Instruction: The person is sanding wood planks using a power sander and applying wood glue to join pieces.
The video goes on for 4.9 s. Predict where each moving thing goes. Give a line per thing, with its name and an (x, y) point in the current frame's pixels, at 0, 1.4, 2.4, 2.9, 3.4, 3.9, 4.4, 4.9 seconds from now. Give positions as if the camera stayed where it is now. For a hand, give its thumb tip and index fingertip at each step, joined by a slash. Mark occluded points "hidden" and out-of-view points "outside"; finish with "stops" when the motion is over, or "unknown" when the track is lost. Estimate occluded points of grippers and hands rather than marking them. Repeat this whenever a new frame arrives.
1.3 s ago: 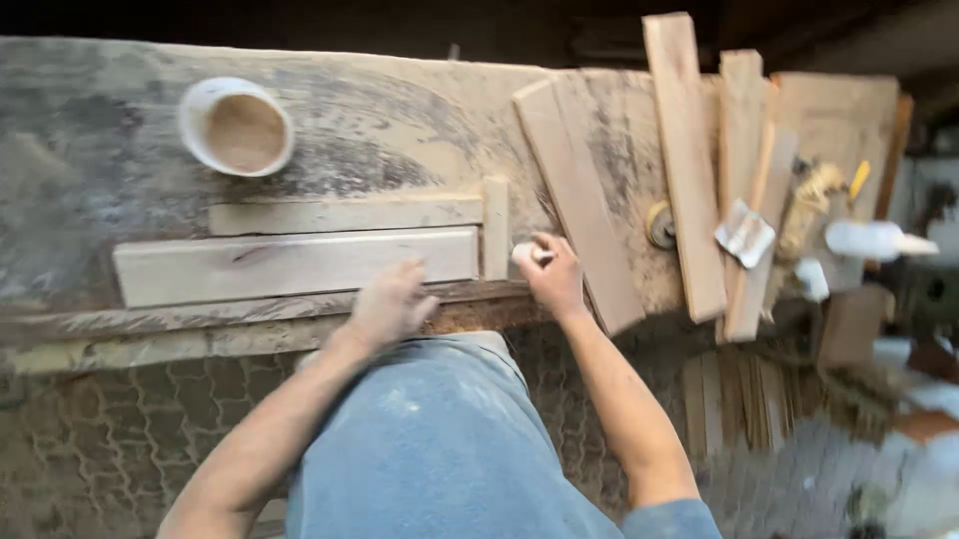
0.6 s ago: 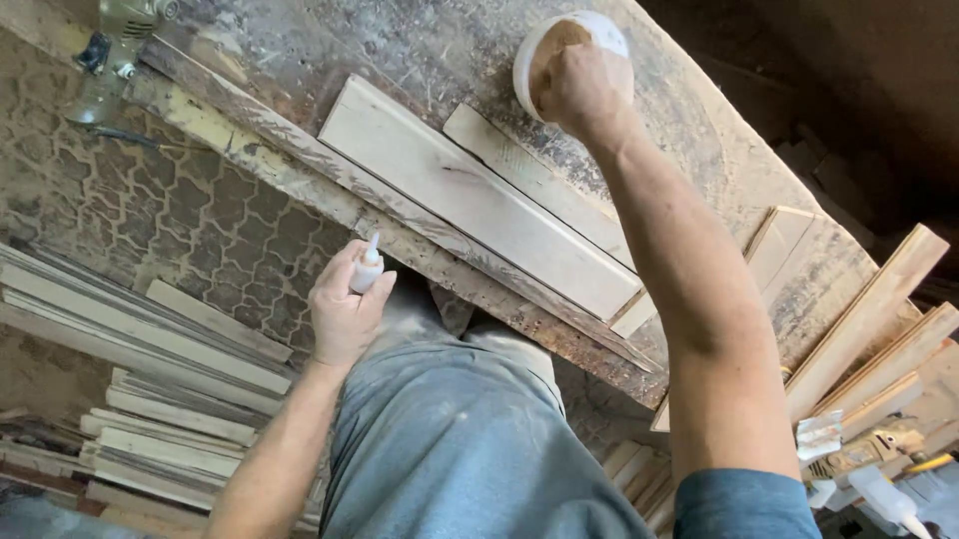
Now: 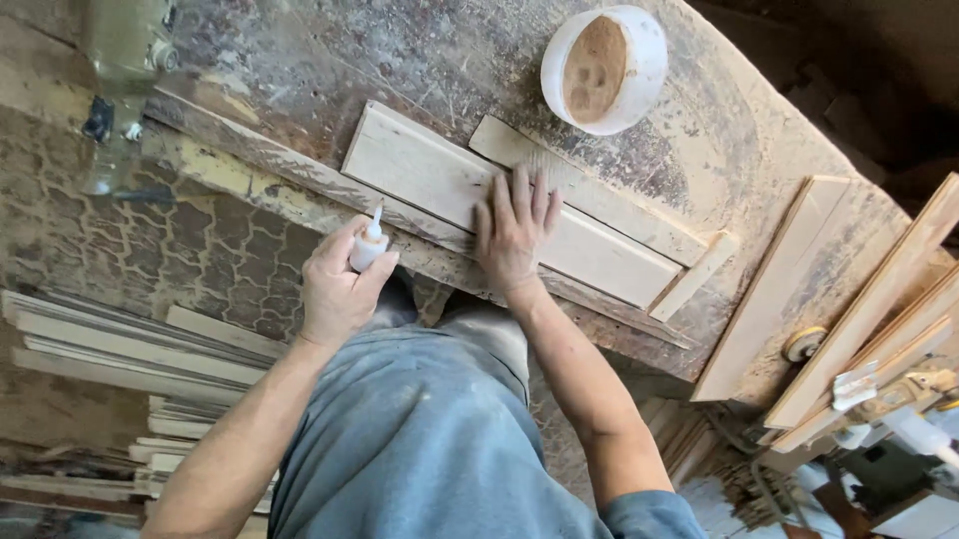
small white glue bottle: (369, 246) (496, 237) (368, 204) (331, 219) (401, 204) (627, 304) (794, 310) (795, 290)
folded sandpaper piece: (854, 388) (854, 388) (854, 388) (854, 388) (854, 388) (854, 388) (865, 340) hidden
left hand: (392, 255)/(370, 223) (495, 246)/(488, 247) (384, 212)/(369, 220) (347, 221)/(332, 208) (405, 216)/(400, 190) (601, 314)/(615, 287) (765, 312)/(777, 308) (729, 167)/(713, 161)
right hand: (472, 210)/(502, 174) (525, 296)/(579, 256) (521, 295)/(577, 254) (415, 255)/(476, 201) (571, 316)/(615, 307) (614, 342)/(651, 300) (835, 339)/(882, 342) unknown

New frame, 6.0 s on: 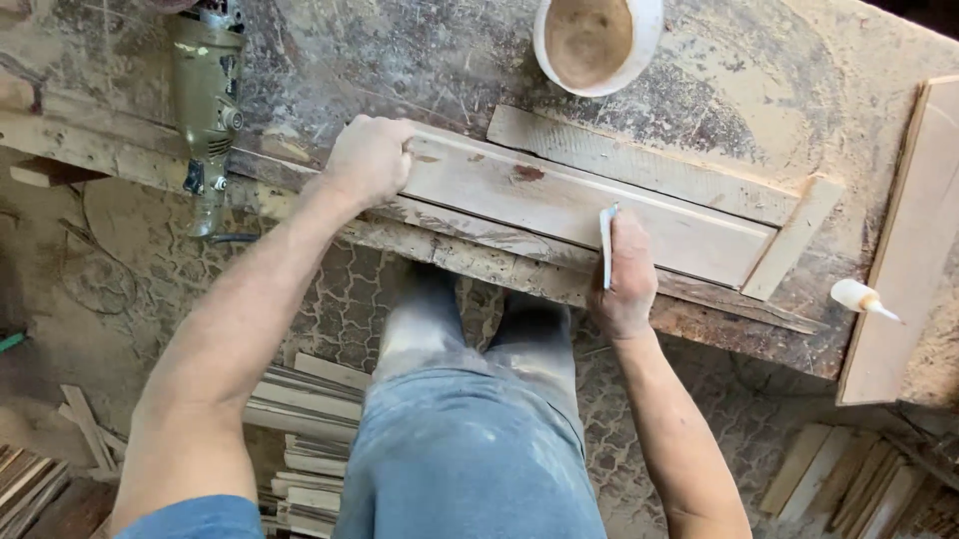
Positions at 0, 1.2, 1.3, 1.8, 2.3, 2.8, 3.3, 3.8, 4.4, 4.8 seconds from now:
folded sandpaper piece: (607, 246) (504, 217) (511, 216) (440, 190) (433, 187) (420, 188) (397, 169) (748, 331) outside (934, 359)
left hand: (403, 144)/(405, 155) (411, 133)/(420, 160) (424, 126)/(417, 157) (441, 101)/(437, 129) (419, 89)/(400, 130) (411, 97)/(395, 133) (439, 92)/(413, 118) (433, 106)/(396, 108) (659, 338)/(647, 292) (525, 226)/(474, 171)
right hand: (612, 242)/(621, 209) (509, 241)/(498, 202) (507, 241)/(497, 198) (466, 243)/(459, 180) (484, 229)/(468, 174) (451, 223)/(435, 172) (423, 220)/(413, 160) (752, 345)/(770, 318) outside (845, 342)/(958, 353)

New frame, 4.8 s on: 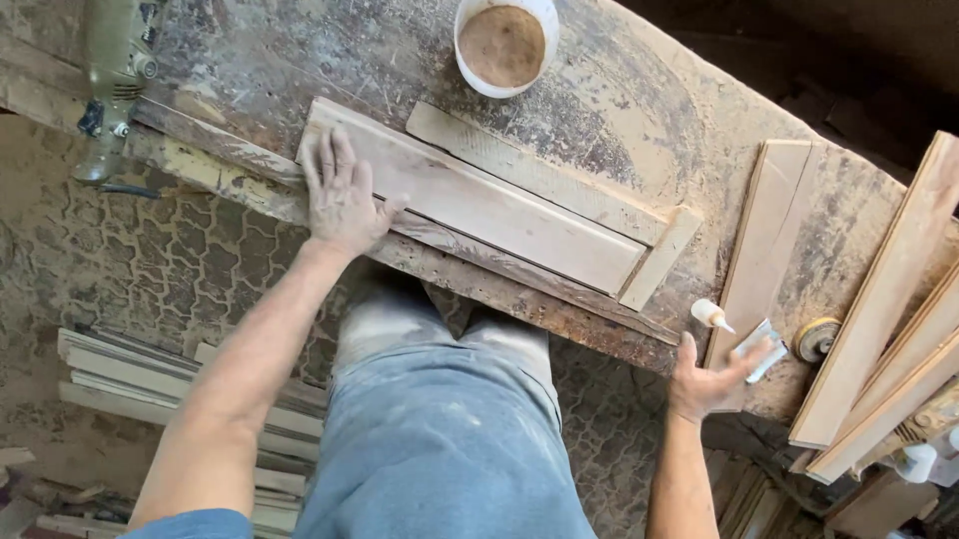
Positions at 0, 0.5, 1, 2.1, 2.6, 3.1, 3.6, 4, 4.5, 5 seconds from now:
small white glue bottle: (709, 314) (622, 292) (403, 212) (237, 147) (362, 184) (557, 292) (684, 310) (669, 303) stops
folded sandpaper piece: (758, 350) (730, 340) stops
green power sander with yellow disc: (120, 57) (120, 57) (120, 57) (120, 57) (120, 57) (120, 57) (120, 57) (138, 97) (161, 149) (456, 274)
left hand: (414, 205)/(368, 148) (522, 334)/(515, 304) (422, 244)/(414, 231) (289, 169)/(279, 167) (388, 211)/(379, 190) (521, 299)/(519, 284) (338, 151)/(301, 121) (132, 6)/(124, 15) (132, 177)/(192, 153) (377, 343)/(360, 309)
right hand: (695, 336)/(775, 345) (632, 293)/(637, 280) (471, 245)/(484, 221) (547, 223)/(538, 243) (461, 244)/(478, 224) (535, 294)/(546, 277) (662, 294)/(699, 296) (533, 314)/(517, 319) (279, 261)/(299, 230) (433, 313)/(443, 245)

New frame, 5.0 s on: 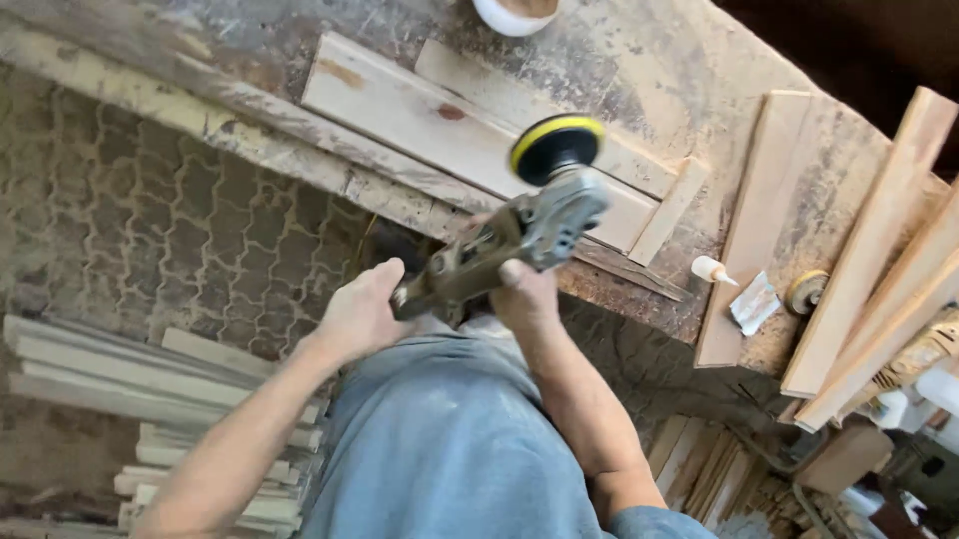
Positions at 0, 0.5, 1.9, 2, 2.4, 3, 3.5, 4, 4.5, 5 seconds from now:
green power sander with yellow disc: (502, 247) (577, 279) (461, 220) (448, 217) (556, 246) (492, 218) (238, 149) (259, 151) (374, 193) (430, 216)
left hand: (415, 321)/(395, 289) (317, 328)/(295, 308) (432, 271)/(409, 257) (429, 268)/(408, 255) (511, 282)/(479, 262) (469, 264)/(437, 249) (247, 212)/(247, 230) (261, 216)/(257, 222) (350, 250)/(331, 243) (411, 262)/(386, 255)
right hand: (504, 274)/(496, 216) (581, 287)/(573, 235) (446, 237)/(450, 216) (435, 235)/(443, 213) (537, 255)/(533, 235) (468, 229)/(470, 212) (218, 169)/(239, 147) (236, 167)/(260, 146) (347, 212)/(352, 204) (407, 228)/(416, 207)

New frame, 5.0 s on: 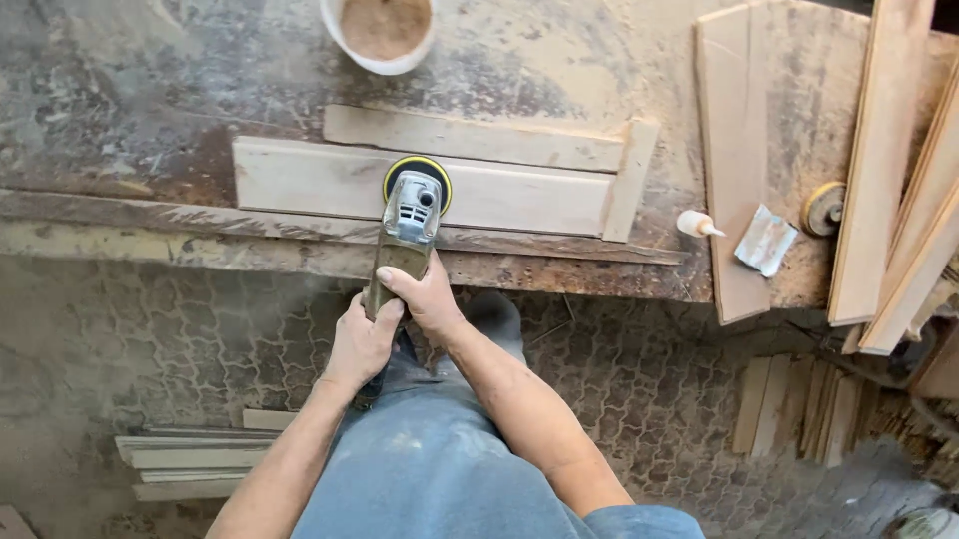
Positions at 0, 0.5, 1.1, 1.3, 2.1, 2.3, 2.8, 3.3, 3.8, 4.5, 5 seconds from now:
green power sander with yellow disc: (403, 252) (548, 260) (162, 252) (103, 269) (545, 253) (525, 257) (172, 286) (368, 285) (529, 292) (161, 304) (132, 292)
left hand: (402, 300)/(387, 296) (501, 301)/(470, 289) (251, 306)/(260, 310) (202, 315)/(227, 318) (492, 291)/(463, 281) (494, 298)/(464, 285) (256, 328)/(254, 326) (367, 324)/(353, 313) (506, 322)/(473, 305) (256, 341)/(262, 339) (244, 331)/(261, 332)
right hand: (384, 272)/(392, 246) (502, 271)/(494, 258) (210, 280)/(230, 250) (160, 292)/(186, 261) (494, 264)/(489, 249) (496, 267)/(488, 252) (206, 307)/(220, 275) (352, 301)/(364, 271) (508, 295)/(498, 280) (223, 324)/(237, 291) (190, 317)/(205, 290)

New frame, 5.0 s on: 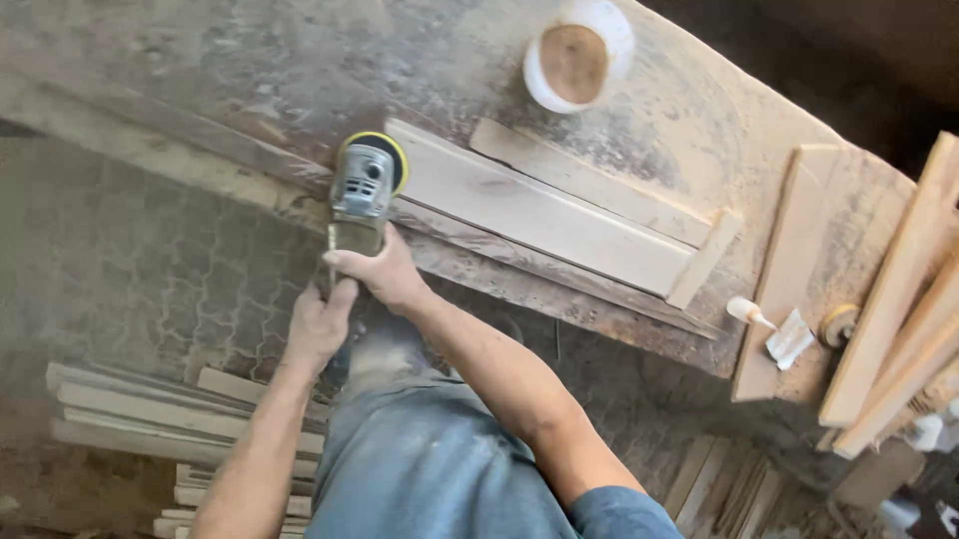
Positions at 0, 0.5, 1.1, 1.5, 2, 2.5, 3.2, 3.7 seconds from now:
green power sander with yellow disc: (357, 228) (620, 314) (480, 368) (185, 140) (239, 105) stops
pale wooden plank with dark knot: (536, 213) (536, 213) (536, 213) (536, 213) (536, 213) (500, 205) (471, 210) (596, 258)
left hand: (354, 284)/(354, 289) (552, 333)/(519, 318) (426, 331)/(452, 294) (239, 155)/(201, 123) (309, 178)/(285, 139) (412, 174)/(386, 123) (415, 217)/(410, 206) (554, 379)/(528, 348)
right hand: (332, 260)/(339, 238) (558, 313)/(548, 298) (454, 317)/(461, 294) (419, 291)/(432, 280) (443, 307)/(453, 307) (473, 307)/(483, 304) (566, 310)/(568, 302) (612, 264)/(595, 254)

